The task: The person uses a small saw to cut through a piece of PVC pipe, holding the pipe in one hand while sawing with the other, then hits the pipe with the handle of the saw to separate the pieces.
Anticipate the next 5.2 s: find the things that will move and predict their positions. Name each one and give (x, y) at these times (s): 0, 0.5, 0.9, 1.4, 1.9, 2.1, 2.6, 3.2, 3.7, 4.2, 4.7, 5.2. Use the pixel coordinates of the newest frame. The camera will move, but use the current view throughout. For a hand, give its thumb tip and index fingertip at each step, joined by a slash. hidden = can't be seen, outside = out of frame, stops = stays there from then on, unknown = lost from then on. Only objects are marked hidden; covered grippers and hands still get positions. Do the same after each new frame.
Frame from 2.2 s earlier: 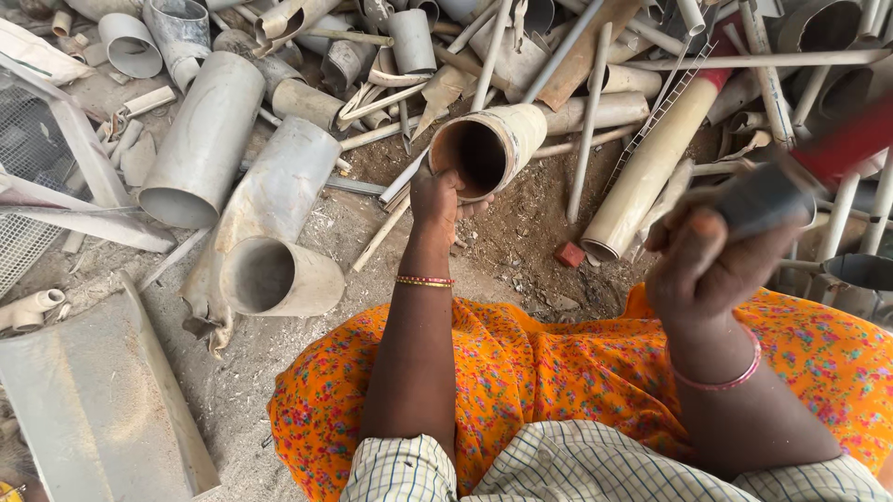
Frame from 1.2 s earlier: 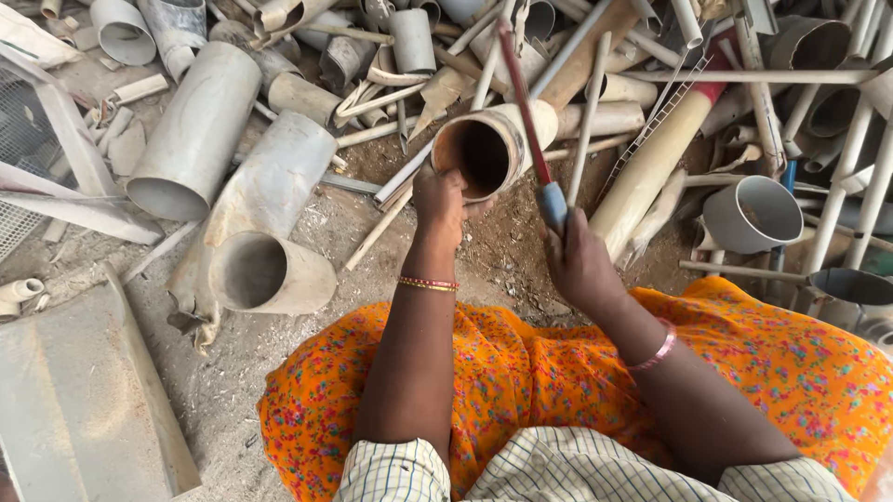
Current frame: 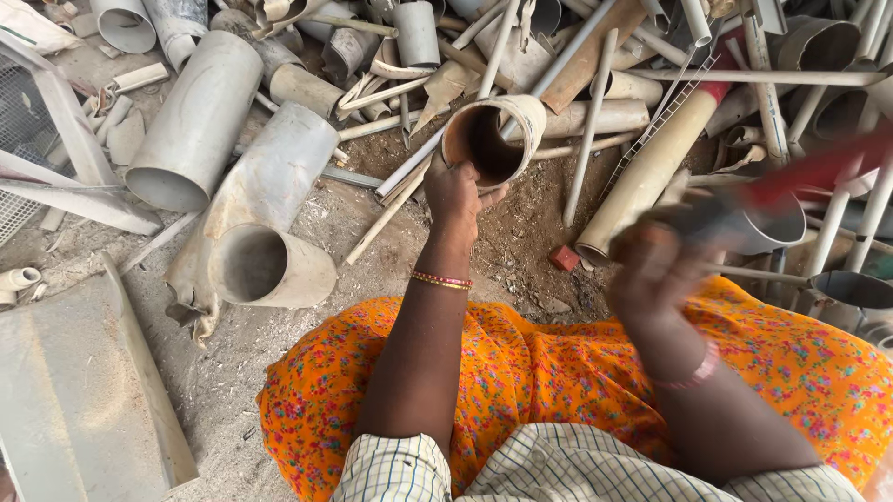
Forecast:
cream PVC pipe with rusty end: (498, 135) (512, 138) (510, 141) (492, 139) (483, 134) (479, 140) (487, 135) (592, 105) (549, 109) (511, 145) (495, 133) (496, 137)
red-bladed saw with blue-taped handle: (781, 191) (551, 153) (685, 163) (541, 148) (559, 134) (772, 171) (682, 175) (659, 114) (661, 120) (615, 130) (834, 236) (657, 161)
left hand: (472, 171)/(460, 137) (461, 172)/(462, 127) (459, 167)/(460, 128) (459, 167)/(455, 138) (458, 166)/(441, 137) (459, 169)/(439, 139) (460, 170)/(445, 142) (524, 187)/(512, 133) (529, 201)/(545, 121) (472, 183)/(459, 143) (466, 178)/(447, 118) (464, 181)/(447, 125)
right hand: (620, 220)/(635, 211) (590, 228)/(600, 216) (616, 228)/(641, 204) (560, 228)/(573, 215) (546, 226)/(564, 221) (616, 236)/(643, 215) (572, 233)/(591, 216) (561, 218)/(609, 188) (592, 218)/(621, 173) (593, 211)/(622, 181) (679, 252)/(732, 215) (586, 237)/(609, 231)

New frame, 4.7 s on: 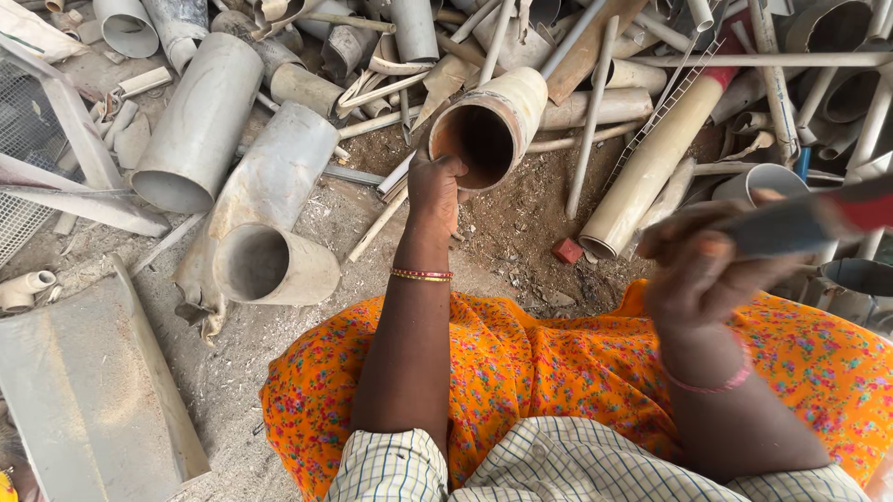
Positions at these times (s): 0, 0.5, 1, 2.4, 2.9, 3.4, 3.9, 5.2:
cream PVC pipe with rusty end: (493, 123) (493, 127) (485, 131) (485, 140) (486, 146) (495, 153) (484, 157) (622, 107)
red-bladed saw with blue-taped handle: (830, 216) (655, 146) (544, 127) (635, 101) (754, 143) (689, 148) (513, 150) (703, 99)
left hand: (463, 169)/(445, 109) (462, 172)/(445, 116) (453, 171)/(446, 105) (440, 168)/(455, 112) (440, 167)/(462, 114) (437, 167)/(463, 124) (432, 167)/(456, 129) (545, 181)/(550, 119)
right hand: (673, 237)/(727, 198) (584, 224)/(607, 219) (567, 215)/(584, 202) (599, 208)/(618, 202) (613, 216)/(631, 203) (595, 229)/(610, 211) (554, 231)/(573, 219) (639, 191)/(622, 166)

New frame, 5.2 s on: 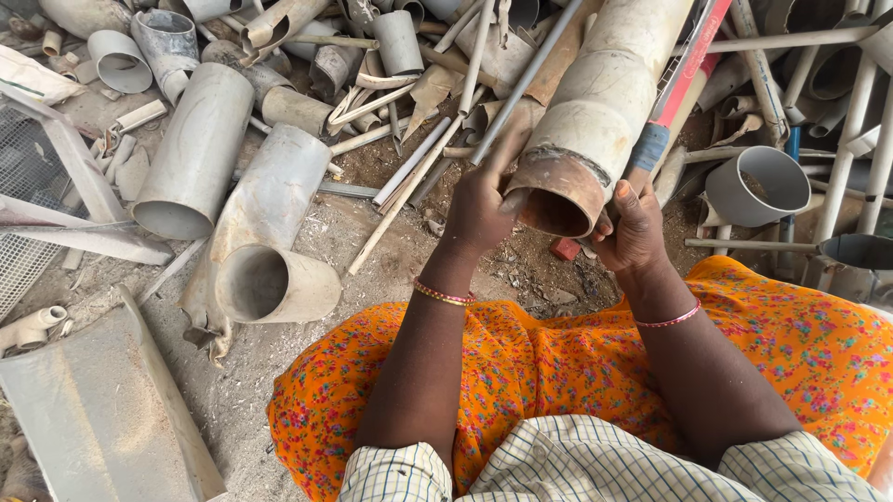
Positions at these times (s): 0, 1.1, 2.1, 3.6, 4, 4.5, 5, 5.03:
cream PVC pipe with rusty end: (597, 105) (458, 142) (478, 144) (478, 145) (485, 143) (485, 154) stops
red-bladed saw with blue-taped handle: (677, 91) (669, 107) (541, 159) (651, 85) (616, 85) (710, 117) (703, 132) (652, 132)
left hand: (527, 183)/(526, 122) (433, 170)/(418, 136) (442, 181)/(430, 146) (442, 181)/(439, 147) (441, 182)/(433, 141) (443, 185)/(436, 146) (439, 187)/(429, 149) (438, 186)/(428, 150)
right hand: (621, 187)/(604, 162) (609, 212)/(621, 191) (565, 215)/(578, 211) (606, 197)/(626, 190) (603, 191)/(625, 181) (619, 223)/(637, 199) (587, 230)/(599, 216) (574, 233)/(589, 214)

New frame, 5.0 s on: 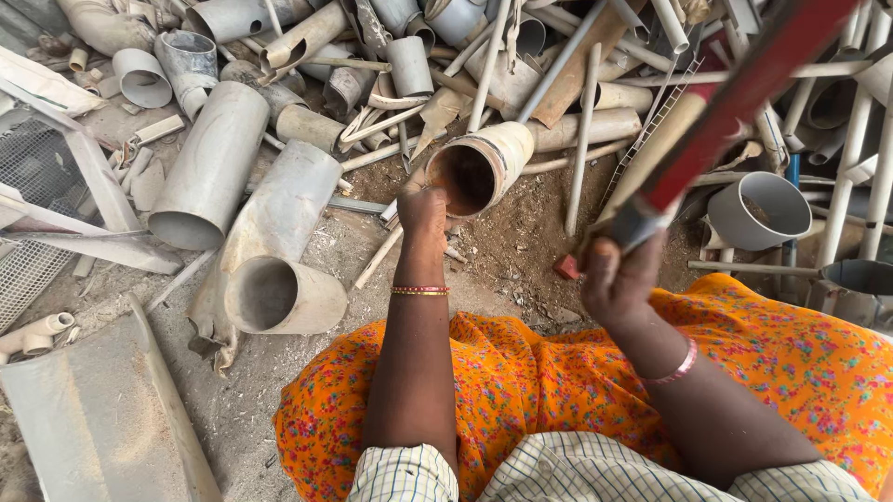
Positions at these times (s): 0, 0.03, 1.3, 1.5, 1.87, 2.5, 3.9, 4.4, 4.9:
cream PVC pipe with rusty end: (486, 165) (486, 164) (454, 150) (453, 149) (446, 139) (446, 135) (562, 118) (494, 156) (476, 154)
red-bladed saw with blue-taped handle: (698, 146) (650, 146) (731, 156) (513, 155) (510, 162) (654, 137) (688, 97) (558, 124) (580, 124)
left hand: (444, 196)/(435, 160) (444, 195)/(434, 160) (439, 190)/(417, 155) (433, 191)/(410, 159) (424, 187)/(401, 154) (417, 183)/(401, 156) (505, 183)/(490, 137) (457, 193)/(444, 154) (436, 190)/(437, 140)
right hand: (588, 238)/(600, 225) (575, 240)/(589, 223) (581, 239)/(601, 217) (538, 232)/(554, 228) (540, 242)/(555, 240) (552, 251)/(566, 238) (676, 164)/(649, 170) (573, 211)/(593, 209) (576, 222)/(591, 218)

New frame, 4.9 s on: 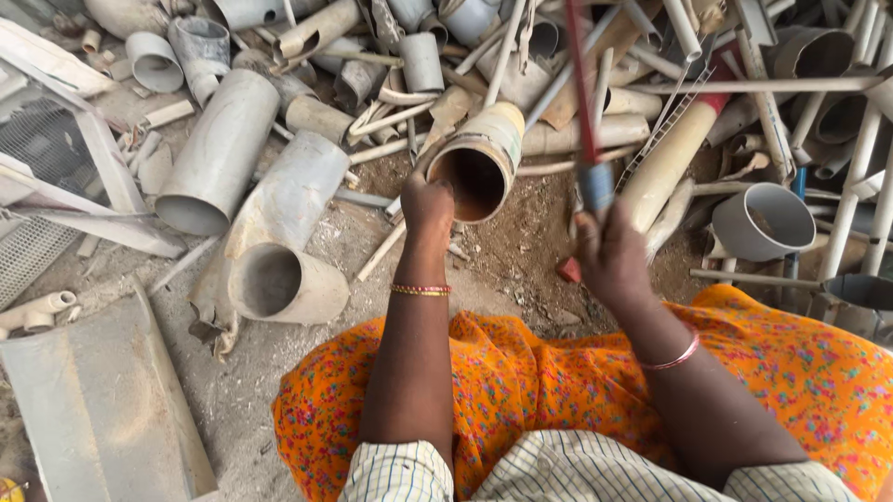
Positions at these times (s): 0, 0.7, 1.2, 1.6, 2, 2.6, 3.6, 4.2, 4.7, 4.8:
red-bladed saw with blue-taped handle: (586, 125) (522, 178) (515, 153) (523, 148) (516, 156) (551, 125) (774, 168) (533, 146) (542, 142) (641, 104)
left hand: (442, 188)/(444, 138) (437, 184)/(456, 140) (442, 182)/(460, 141) (438, 186)/(459, 142) (437, 184)/(457, 137) (429, 185)/(442, 142) (467, 189)/(446, 151) (465, 187)/(447, 150) (464, 191)/(442, 161) (467, 190)/(446, 161)
right hand: (580, 222)/(596, 219) (557, 235)/(570, 230) (550, 233)/(568, 232) (552, 230)/(569, 231) (548, 233)/(563, 231) (577, 220)/(557, 227) (655, 230)/(667, 203) (551, 225)/(568, 220) (553, 221)/(572, 217) (592, 208)/(609, 204)

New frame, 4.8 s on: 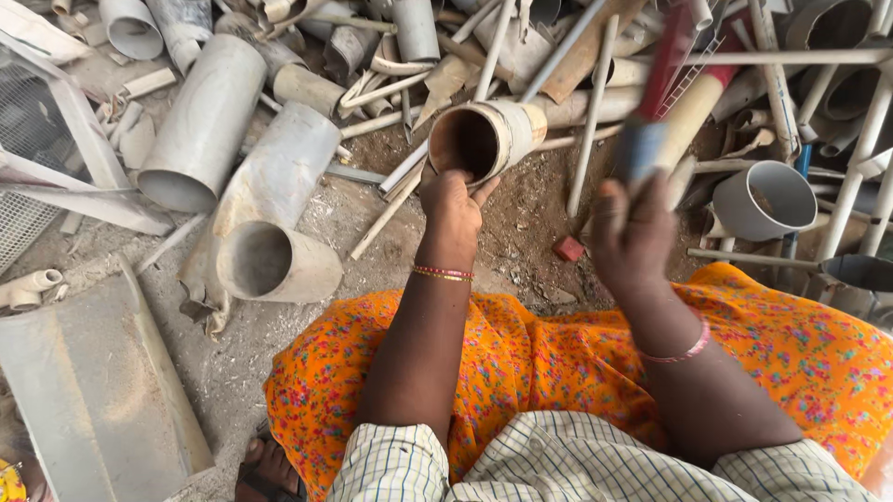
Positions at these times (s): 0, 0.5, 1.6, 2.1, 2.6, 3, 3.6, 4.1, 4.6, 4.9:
cream PVC pipe with rusty end: (490, 139) (498, 142) (560, 135) (546, 126) (514, 132) (503, 138) (499, 149) (498, 146) (488, 152) (497, 149)
red-bladed saw with blue-taped handle: (656, 91) (728, 136) (646, 99) (688, 98) (560, 120) (832, 163) (630, 149) (522, 143) (530, 143) (620, 140)
left hand: (469, 177)/(448, 146) (472, 177)/(451, 144) (537, 193)/(514, 148) (534, 178)/(501, 132) (480, 189)/(461, 154) (479, 189)/(460, 151) (473, 194)/(453, 157) stops
right hand: (598, 200)/(616, 196) (621, 221)/(641, 204) (569, 192)/(598, 180) (571, 211)/(603, 191) (588, 218)/(600, 188) (702, 199)/(738, 158) (577, 221)/(596, 196) (572, 217)/(589, 203) (565, 211)/(585, 199) (600, 216)/(615, 192)

